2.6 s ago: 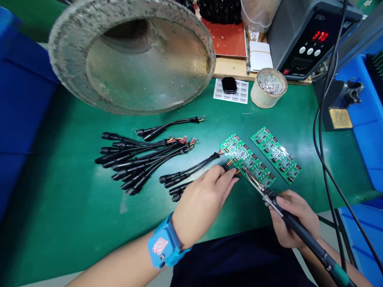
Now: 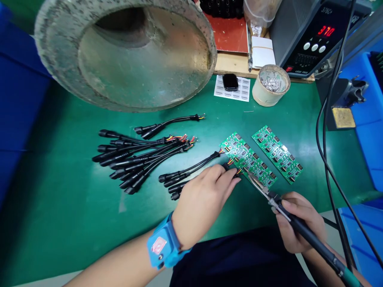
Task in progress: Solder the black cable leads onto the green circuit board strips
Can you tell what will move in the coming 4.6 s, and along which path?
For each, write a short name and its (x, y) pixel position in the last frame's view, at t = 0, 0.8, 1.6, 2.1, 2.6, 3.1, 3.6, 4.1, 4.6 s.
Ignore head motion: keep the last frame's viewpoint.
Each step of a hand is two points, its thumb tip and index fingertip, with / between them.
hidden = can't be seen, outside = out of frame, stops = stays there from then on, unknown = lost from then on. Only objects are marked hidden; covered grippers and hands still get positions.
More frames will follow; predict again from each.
soldering iron: (301, 229) (297, 223) (289, 222) (294, 220) (295, 218) (292, 217) stops
left hand: (238, 181)/(236, 172) (234, 173)/(230, 168) stops
right hand: (279, 217)/(284, 206) (274, 211)/(275, 202) (270, 208)/(268, 198) (273, 209)/(273, 198) (273, 208)/(275, 199) (271, 203)/(271, 198) (273, 205)/(273, 197) (271, 206)/(270, 197) (274, 206)/(275, 196)

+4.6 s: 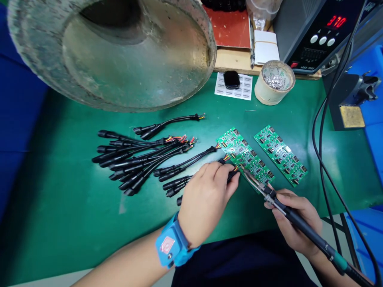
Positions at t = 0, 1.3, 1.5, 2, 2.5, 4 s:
soldering iron: (296, 221) (280, 193) (278, 196) (279, 199) (299, 214) (291, 245)
black cable lead: (168, 122) (237, 203) (237, 205) (234, 192) (220, 206) (220, 206)
left hand: (237, 174)/(233, 169) (246, 185)/(248, 182) (244, 186)/(250, 183) (243, 188)/(248, 191) (241, 189)/(239, 183) (235, 184)/(236, 179)
right hand: (276, 210)/(278, 201) (256, 183)/(263, 166) (251, 182)/(258, 166) (251, 185)/(254, 173) (280, 201)/(280, 192) (278, 227)/(279, 218)

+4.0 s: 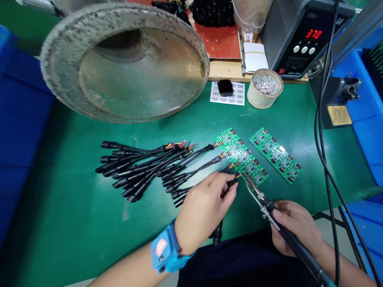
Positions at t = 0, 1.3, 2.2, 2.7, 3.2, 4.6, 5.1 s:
soldering iron: (287, 237) (280, 236) (282, 235) (290, 215) (282, 199) (290, 217) (290, 194)
green circuit board strip: (241, 156) (241, 156) (241, 156) (241, 156) (233, 147) (235, 151) (235, 151)
black cable lead: (220, 207) (220, 206) (218, 211) (218, 210) (218, 184) (212, 178) (212, 179)
left hand: (233, 185)/(234, 180) (235, 184)/(236, 174) (235, 181)/(237, 176) (235, 181)/(236, 175) (228, 171)/(232, 168) (227, 175)/(238, 169) (228, 177)/(237, 170)
right hand: (276, 223)/(274, 212) (270, 223)/(267, 210) (268, 220)/(264, 207) (276, 205)/(276, 193) (265, 190)/(266, 175) (273, 206)/(269, 196) (273, 191)/(276, 174)

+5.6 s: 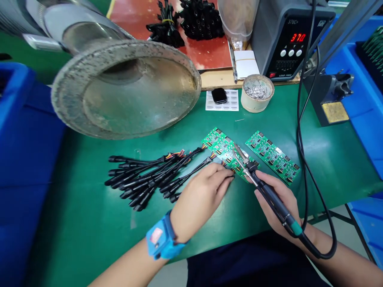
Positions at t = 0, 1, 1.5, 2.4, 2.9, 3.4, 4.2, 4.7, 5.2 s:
soldering iron: (271, 197) (286, 219) (283, 219) (291, 216) (280, 205) (282, 199) (254, 175) (263, 191) (275, 211)
black cable lead: (211, 185) (212, 189) (212, 190) (203, 198) stops
black cable lead: hidden hidden hidden hidden hidden hidden (234, 206) (227, 205) (221, 204)
left hand: (231, 178)/(235, 173) (233, 176)/(234, 175) (233, 175)/(234, 174) (237, 197)/(235, 178) (143, 172)/(151, 156) (147, 179)/(151, 156) (245, 206)/(246, 191) unknown
right hand: (256, 192)/(254, 174) (268, 214)/(267, 204) (270, 215)/(266, 204) (278, 208)/(274, 199) (274, 212)/(275, 201) (270, 200)/(270, 183) (238, 189)/(242, 170) unknown

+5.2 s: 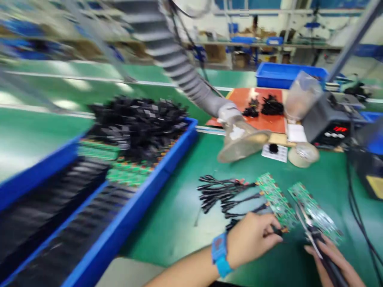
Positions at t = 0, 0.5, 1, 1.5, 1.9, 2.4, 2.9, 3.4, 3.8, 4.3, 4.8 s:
soldering iron: (320, 263) outside outside outside outside outside outside outside outside outside outside
left hand: (285, 244)/(284, 231) (277, 231)/(281, 227) (277, 231)/(280, 229) (278, 231)/(280, 227) stops

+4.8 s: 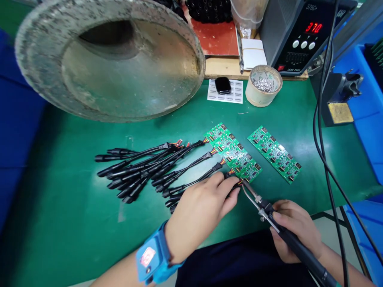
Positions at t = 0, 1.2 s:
soldering iron: (287, 237) (297, 231)
right hand: (278, 227)/(274, 216) (281, 222)/(280, 210)

